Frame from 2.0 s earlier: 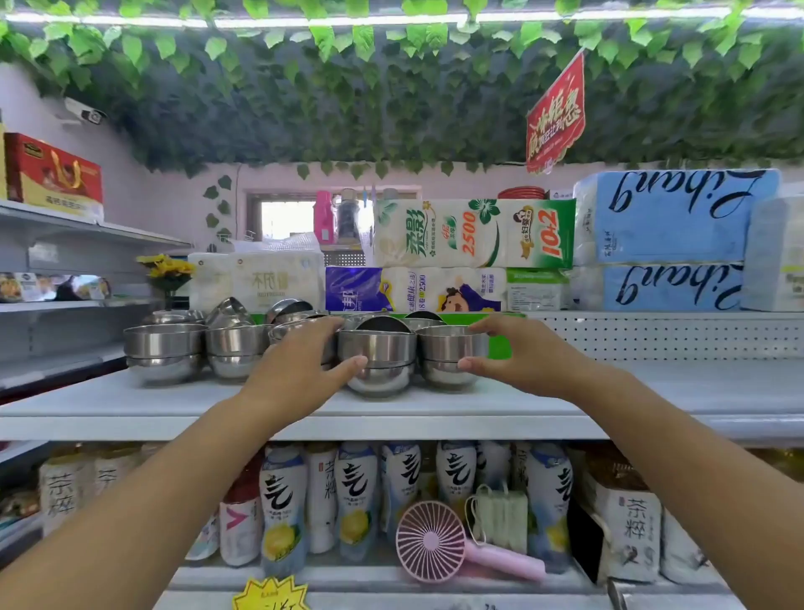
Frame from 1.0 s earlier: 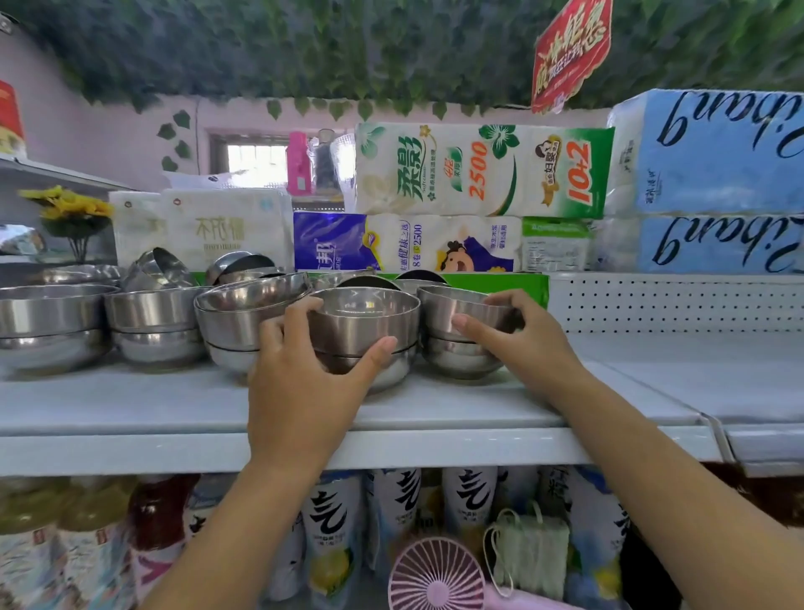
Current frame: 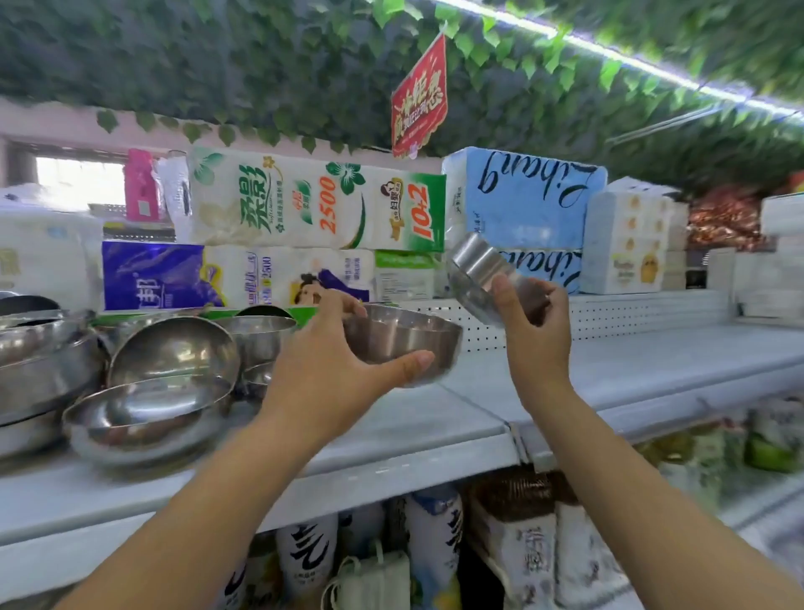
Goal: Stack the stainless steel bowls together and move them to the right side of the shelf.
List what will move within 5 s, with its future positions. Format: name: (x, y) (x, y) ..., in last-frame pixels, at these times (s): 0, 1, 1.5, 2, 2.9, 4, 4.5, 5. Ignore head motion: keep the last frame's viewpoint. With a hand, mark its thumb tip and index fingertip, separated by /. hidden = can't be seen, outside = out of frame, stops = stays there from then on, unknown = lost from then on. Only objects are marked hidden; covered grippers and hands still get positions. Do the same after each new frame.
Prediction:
deep stainless steel bowl: (402, 345) (430, 380) (425, 381) (412, 375) (379, 367) (381, 368) (379, 367) (391, 364)
deep stainless steel bowl: (492, 282) (433, 336) (423, 338) (410, 333) (377, 330) (381, 334) (379, 331) (394, 329)
deep stainless steel bowl: (258, 337) (258, 337) (258, 337) (263, 337) (273, 336) (388, 303) (388, 301) (393, 298)
left hand: (432, 358)/(369, 315) (454, 387)/(378, 319) (432, 381)/(386, 342) (346, 324)/(336, 327) (279, 332)/(278, 329) (367, 295)/(375, 288) (382, 300)/(357, 273) (404, 300)/(375, 282)
right hand: (498, 280)/(515, 284) (444, 342)/(443, 313) (447, 342)/(442, 309) (413, 353)/(428, 325) (383, 341)/(387, 312) (383, 339)/(392, 303) (380, 360)/(397, 306) (395, 366)/(402, 308)

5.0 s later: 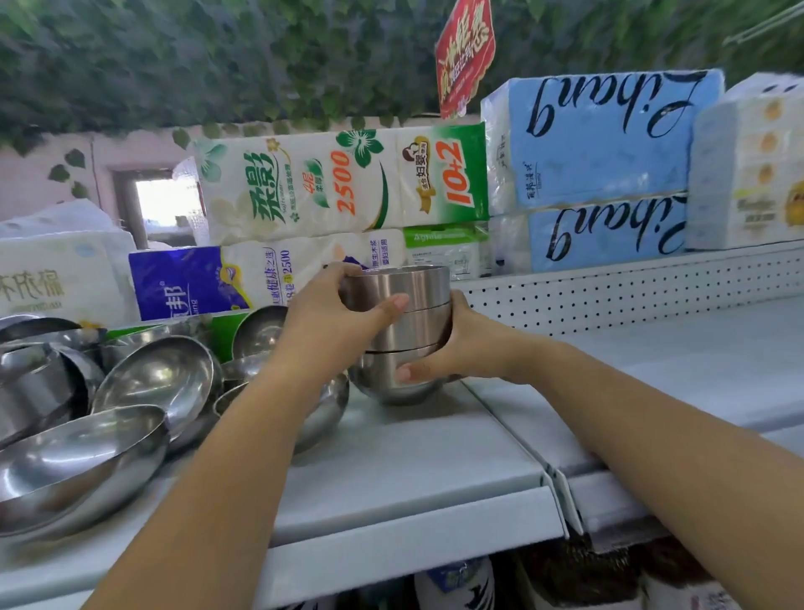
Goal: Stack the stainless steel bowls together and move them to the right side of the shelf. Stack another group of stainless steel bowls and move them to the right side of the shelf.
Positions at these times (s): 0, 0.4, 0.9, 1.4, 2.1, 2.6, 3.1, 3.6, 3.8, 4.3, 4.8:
deep stainless steel bowl: (400, 375) (461, 352) (631, 337) (743, 322) (740, 306) (718, 305) (716, 305) (720, 300) stops
deep stainless steel bowl: (400, 330) (458, 307) (627, 296) (734, 288) (734, 276) (711, 278) (709, 277) (718, 272) stops
deep stainless steel bowl: (397, 291) (453, 262) (637, 251) (743, 249) (740, 249) (714, 251) (709, 251) (715, 247) stops
left hand: (403, 294)/(370, 272) (458, 283)/(428, 250) (679, 278)/(621, 234) (799, 263)/(738, 243) (773, 283)/(752, 228) (733, 291)/(743, 226) (738, 284)/(738, 227) (751, 286)/(712, 249) (716, 299)/(675, 256) (428, 335)/(400, 284) (20, 385)/outside
right hand: (400, 378)/(420, 299) (473, 350)/(481, 263) (673, 338)/(673, 255) outside/(787, 246) (779, 296)/(778, 246) (765, 298)/(773, 239) (772, 306)/(778, 247) outside/(795, 260) (754, 315)/(741, 266) (498, 368)/(496, 313) (203, 379)/(233, 316)

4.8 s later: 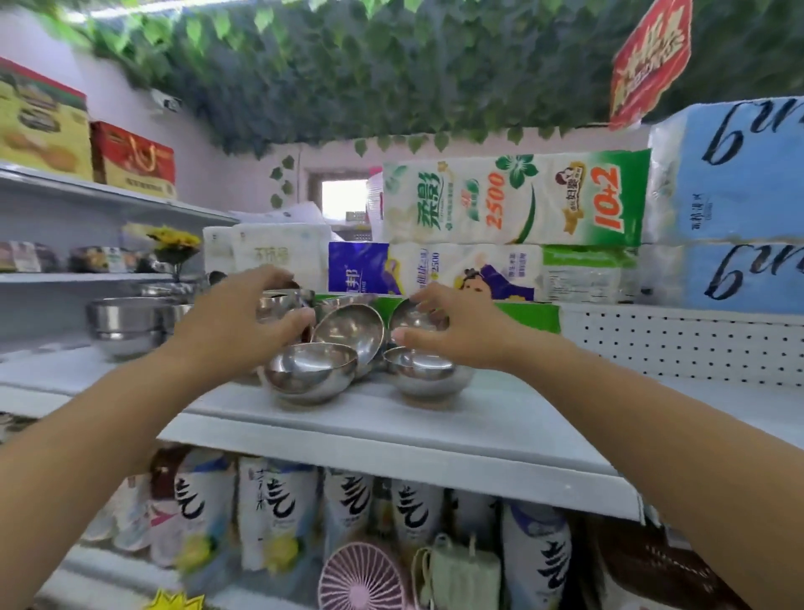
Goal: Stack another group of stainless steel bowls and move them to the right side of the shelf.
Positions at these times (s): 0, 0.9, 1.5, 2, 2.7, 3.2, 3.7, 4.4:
shallow stainless steel bowl: (309, 372) (309, 372) (309, 372) (309, 372) (309, 372) (324, 388) (328, 388) (346, 395)
shallow stainless steel bowl: (279, 302) (243, 306) (234, 291) (281, 327) (290, 353) (298, 357) (301, 359) (322, 363)
shallow stainless steel bowl: (427, 374) (427, 374) (427, 374) (425, 373) (422, 308) (348, 310) (338, 333) (360, 338)
left hand: (314, 313)/(297, 277) (246, 307)/(236, 323) (250, 309)/(250, 313) (278, 334)/(283, 328) (292, 355)/(287, 336) (290, 365)/(284, 308) (295, 357)/(295, 314) (292, 370)/(305, 319)
right hand: (393, 333)/(410, 298) (293, 318)/(307, 322) (341, 315)/(357, 326) (374, 345)/(394, 336) (371, 307)/(423, 276) (304, 314)/(359, 272) (290, 326)/(334, 280) (327, 400)/(387, 319)

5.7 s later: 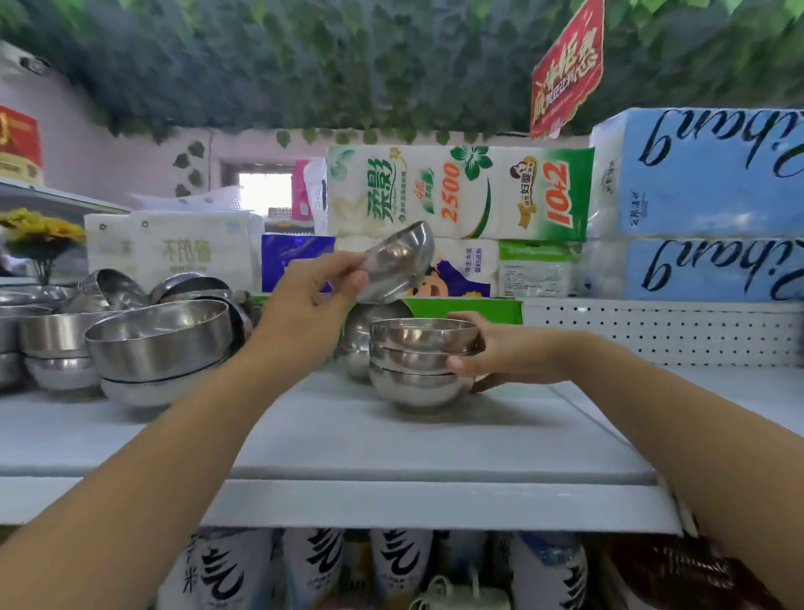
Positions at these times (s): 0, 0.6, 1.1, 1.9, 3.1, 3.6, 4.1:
shallow stainless steel bowl: (422, 387) (427, 389) (450, 389) (475, 381) (468, 384) stops
shallow stainless steel bowl: (423, 360) (423, 361) (445, 358) (468, 352) stops
shallow stainless steel bowl: (425, 335) (424, 337) (445, 334) (470, 330) stops
shallow stainless steel bowl: (391, 263) (425, 313) (446, 311) (473, 310) (470, 317) stops
shallow stainless steel bowl: (354, 361) (354, 361) (354, 361) (377, 308) (474, 298) stops
left hand: (362, 271)/(379, 260) (409, 328)/(387, 296) (399, 324)/(395, 309) (372, 310)/(375, 296) (451, 313)/(429, 277) (443, 312)/(442, 310) (448, 311)/(447, 312)
right hand: (435, 374)/(436, 319) (442, 306)/(434, 300) (455, 375)/(464, 293) (463, 367)/(507, 288) (474, 312)/(489, 292) (480, 300)/(485, 291) (483, 305)/(489, 294)

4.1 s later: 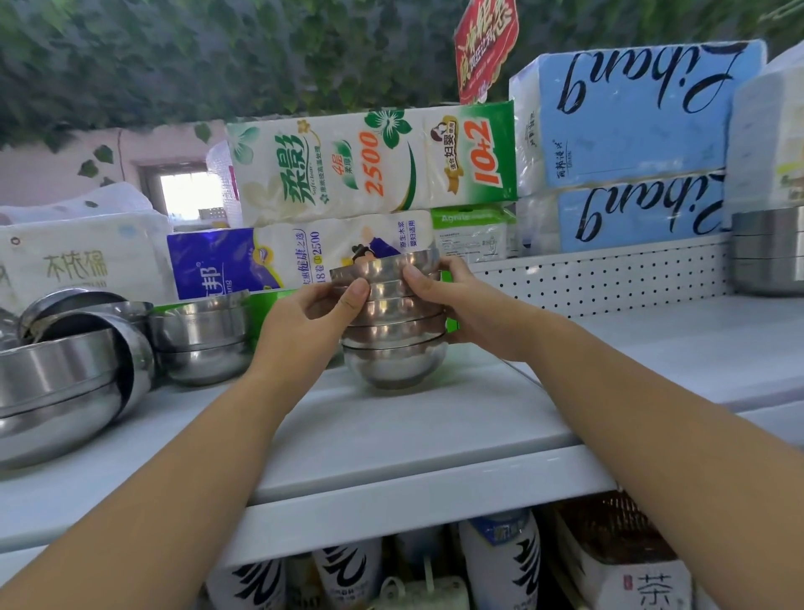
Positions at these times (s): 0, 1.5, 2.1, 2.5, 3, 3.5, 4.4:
shallow stainless steel bowl: (394, 363) outside outside outside outside outside outside
shallow stainless steel bowl: (393, 335) outside outside outside outside outside outside
shallow stainless steel bowl: (392, 311) outside outside outside outside outside outside
shallow stainless steel bowl: (389, 291) outside outside outside outside outside outside
shallow stainless steel bowl: (386, 268) outside outside outside outside outside outside
left hand: (364, 288)/(366, 290) outside outside outside outside outside outside
right hand: (401, 276)/(414, 265) outside outside outside outside outside outside

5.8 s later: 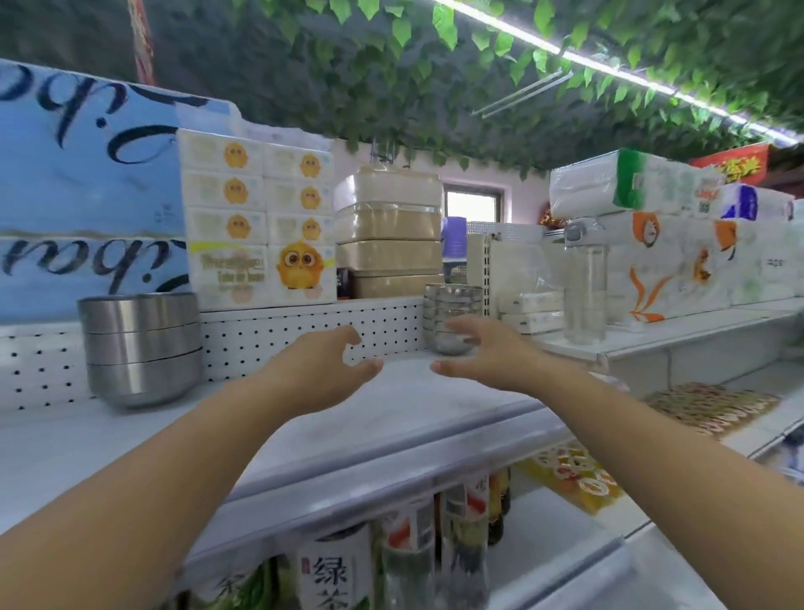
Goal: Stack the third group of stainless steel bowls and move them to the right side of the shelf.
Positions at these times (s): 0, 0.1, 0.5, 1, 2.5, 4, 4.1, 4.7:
left hand: (383, 356)/(363, 335) (328, 366)/(311, 338) outside unknown
right hand: (431, 364)/(444, 322) (391, 368)/(411, 318) outside/(28, 320) unknown

